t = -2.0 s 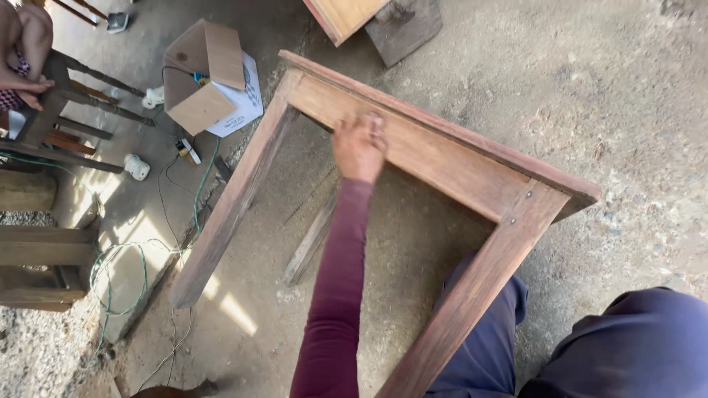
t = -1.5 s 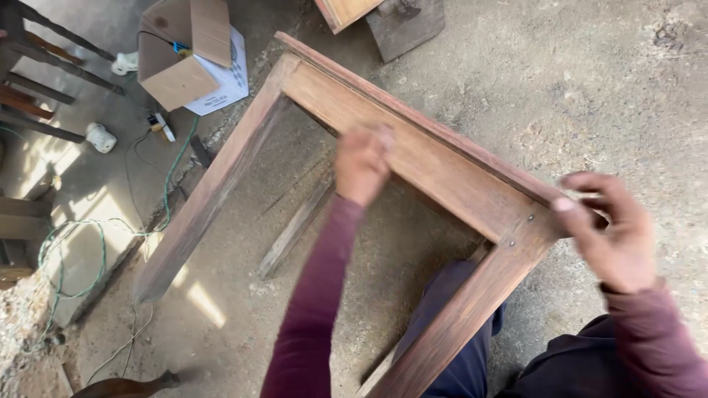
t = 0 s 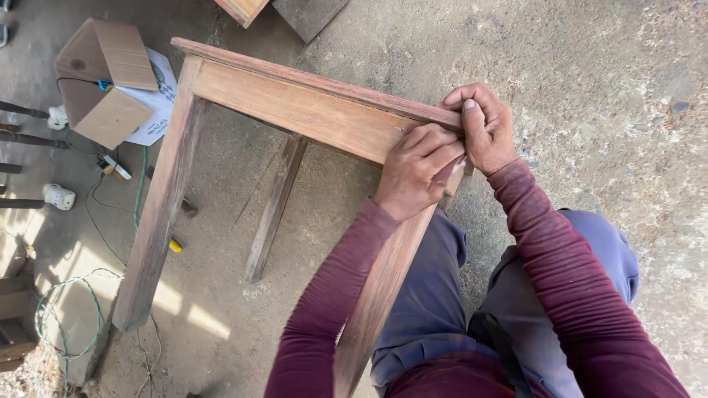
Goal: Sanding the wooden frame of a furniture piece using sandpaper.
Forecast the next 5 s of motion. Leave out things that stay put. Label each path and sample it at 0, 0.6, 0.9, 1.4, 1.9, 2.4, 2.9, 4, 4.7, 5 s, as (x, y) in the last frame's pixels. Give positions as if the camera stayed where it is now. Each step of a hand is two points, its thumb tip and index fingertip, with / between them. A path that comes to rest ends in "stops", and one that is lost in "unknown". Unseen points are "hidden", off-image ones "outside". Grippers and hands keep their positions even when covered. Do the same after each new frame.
wooden table frame: (315, 124) (314, 117) (313, 118) (309, 117) (324, 130) (324, 135) (320, 136) (322, 141) (308, 143) (311, 138)
maroon sandpaper piece: (446, 166) (434, 165) (416, 187) (422, 212) (400, 183) (357, 203) (348, 220) (385, 183) (373, 215) (373, 190)
left hand: (452, 164)/(459, 151) (441, 182)/(444, 151) (430, 205)/(429, 175) (434, 228)/(416, 189) (404, 203)/(403, 182) (362, 217)/(371, 208) (344, 224)/(362, 219) (384, 193)/(397, 187) (378, 218)/(385, 214) (376, 198)/(374, 202)
right hand: (469, 100)/(452, 102) (465, 97)/(446, 103) (467, 102)/(448, 107) (472, 90)/(456, 99) (403, 117)/(427, 108) (380, 124)/(425, 106) (376, 119)/(426, 108) (376, 121)/(418, 115) (361, 122)/(404, 123) (368, 117)/(412, 120)

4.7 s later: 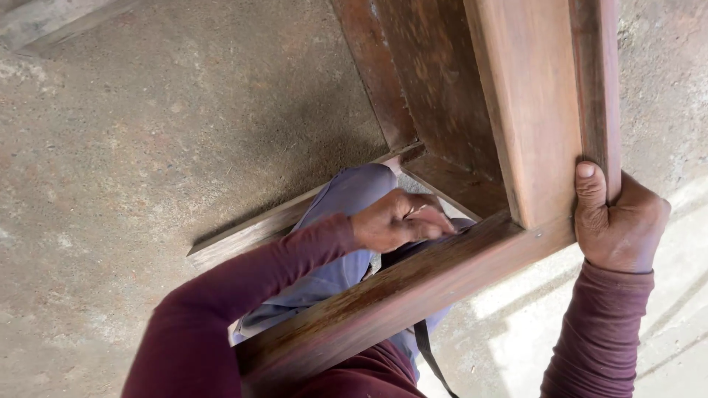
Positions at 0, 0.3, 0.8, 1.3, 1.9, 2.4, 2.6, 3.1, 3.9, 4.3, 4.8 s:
maroon sandpaper piece: (431, 219) (467, 202) (460, 212) (447, 215) (494, 203) (504, 189) (490, 212) (491, 196) (512, 239) (498, 214) (495, 229)
left hand: (447, 232)/(450, 231) (463, 213)/(456, 214) (474, 223)/(467, 221) (465, 222)/(465, 214) (493, 208)/(522, 207) (492, 189)/(522, 187) (482, 207)/(527, 203) (476, 196)/(521, 194) (499, 260)/(521, 241) (503, 274)/(544, 251) (513, 293)/(538, 261)
right hand: (582, 161)/(588, 192) (591, 163)/(594, 196) (603, 170)/(609, 187) (609, 162)/(608, 189) (610, 159)/(614, 178) (610, 158)/(614, 172) (609, 156)/(613, 169) (611, 154)/(611, 169) (603, 151)/(608, 167) (604, 147)/(603, 169) (599, 141)/(599, 154)

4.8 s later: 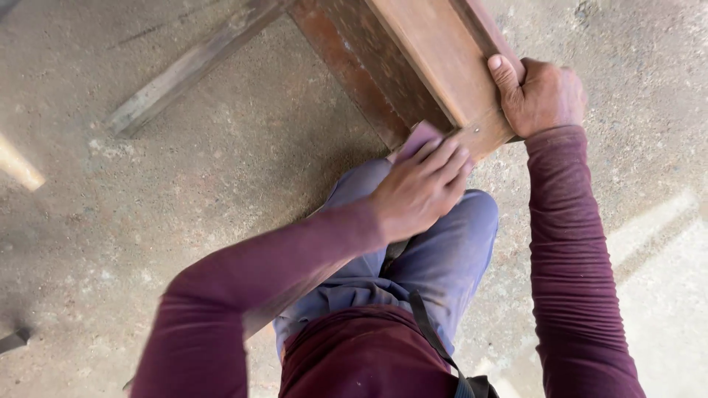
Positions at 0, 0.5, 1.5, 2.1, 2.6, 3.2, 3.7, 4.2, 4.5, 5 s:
wooden table frame: (429, 69) (414, 48) (375, 2) (375, 25) (381, 37) (365, 36) (376, 19) (371, 23) (387, 20) (389, 20)
maroon sandpaper piece: (421, 142) (447, 128) (422, 61) (371, 1) outside outside outside outside outside outside
left hand: (450, 192)/(464, 161) (455, 164)/(469, 141) (436, 89)/(450, 58) (380, 23)/(393, 1) (355, 1)/outside outside outside outside outside outside
right hand: (490, 61)/(512, 81) (511, 54)/(515, 91) (515, 68)/(518, 103) (505, 85)/(505, 109) (502, 97)/(504, 112) (496, 101)/(489, 100) (502, 106)/(496, 109) (511, 109)/(503, 112) (519, 104)/(514, 108) (521, 102)/(513, 106)

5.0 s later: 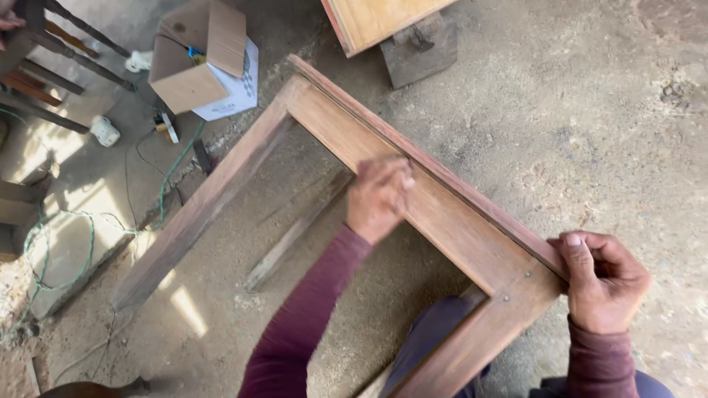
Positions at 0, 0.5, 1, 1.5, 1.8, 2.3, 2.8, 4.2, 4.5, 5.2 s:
wooden table frame: (400, 193) (404, 181) (407, 189) (411, 185) (414, 183) (402, 169) (399, 167) (398, 167) (399, 169) (405, 176)
maroon sandpaper piece: (387, 169) (470, 240) (458, 251) (450, 239) (376, 156) (326, 108) (321, 99) (467, 223) (416, 179) (505, 302)
left hand: (393, 168)/(391, 162) (473, 256)/(490, 240) (465, 270)/(475, 251) (464, 261)/(465, 235) (395, 186)/(391, 160) (339, 123)/(326, 101) (333, 107)/(322, 88) (482, 264)/(488, 230) (447, 210)/(444, 180) (490, 331)/(508, 309)
right hand: (575, 238)/(568, 242) (581, 237)/(573, 239) (584, 240)/(576, 241) (592, 233)/(580, 240) (596, 226)/(584, 234) (592, 225)/(582, 229) (599, 223)/(590, 230) (588, 224)/(579, 226) (595, 229)/(585, 230) (520, 237)/(558, 239)

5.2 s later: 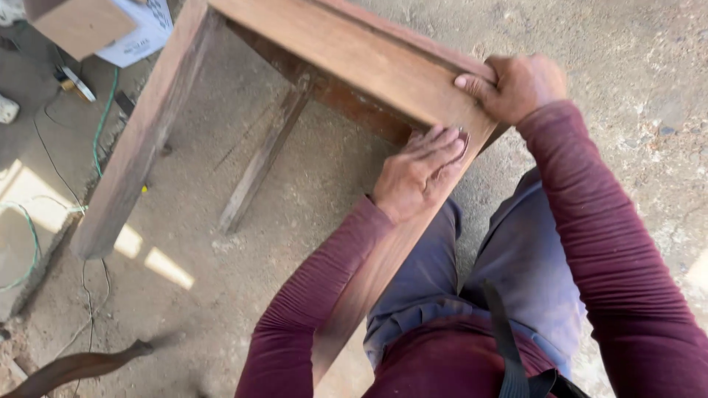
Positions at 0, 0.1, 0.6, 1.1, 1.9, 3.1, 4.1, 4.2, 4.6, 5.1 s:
wooden table frame: (337, 64) (345, 67) (355, 73) (357, 68) (345, 68) (349, 75) (372, 93) (371, 94) (360, 93) (359, 86)
maroon sandpaper piece: (454, 146) (433, 167) (418, 146) (456, 166) (423, 239) (444, 223) (393, 260) (397, 269) (396, 226) (406, 200)
left hand: (447, 178)/(457, 152) (431, 194)/(441, 169) (456, 181)/(459, 156) (463, 193)/(467, 155) (421, 247)/(433, 209) (442, 224)/(445, 195) (399, 263)/(401, 238) (393, 270)/(401, 238) (399, 237)/(406, 215) (403, 217)/(413, 199)
right hand: (456, 90)/(490, 88) (456, 88)/(490, 84) (458, 88)/(496, 87) (463, 90)/(497, 84) (462, 95)/(494, 90) (490, 75)/(500, 101) (483, 95)/(501, 88) (482, 98)/(501, 91) (469, 98)/(490, 93) (471, 92)/(496, 89)

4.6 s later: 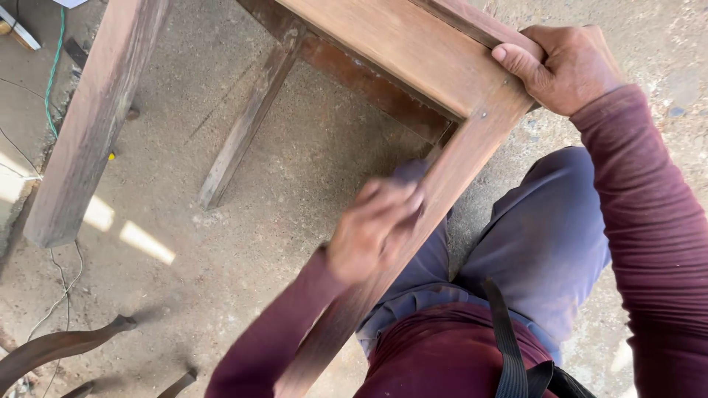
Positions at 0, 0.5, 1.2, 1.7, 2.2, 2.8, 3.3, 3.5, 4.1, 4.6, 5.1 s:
wooden table frame: (365, 46) (363, 37) (369, 46) (367, 48) (364, 41) (359, 44) (350, 31) (347, 18) (306, 54) (286, 44) (262, 71)
maroon sandpaper piece: (406, 207) (419, 177) (389, 221) (386, 234) (396, 223) (431, 242) (465, 207) (507, 125) (411, 240) (341, 220) (425, 153)
left hand: (409, 220)/(419, 195) (414, 196)/(428, 176) (384, 232)/(402, 204) (389, 239)/(398, 211) (391, 228)/(410, 199) (422, 238)/(435, 205) (460, 212)/(470, 180) (489, 144)/(497, 113) (420, 267)/(418, 240) (351, 220)/(343, 204) (368, 224)/(363, 198)
right hand: (498, 58)/(518, 54) (500, 50)/(524, 50) (497, 50)/(525, 48) (492, 49)/(522, 45) (495, 46)/(525, 47) (494, 48)/(522, 50) (495, 38)/(523, 39) (498, 24)/(519, 20) (493, 59)/(506, 43) (483, 110)/(501, 54) (449, 133)/(417, 87)

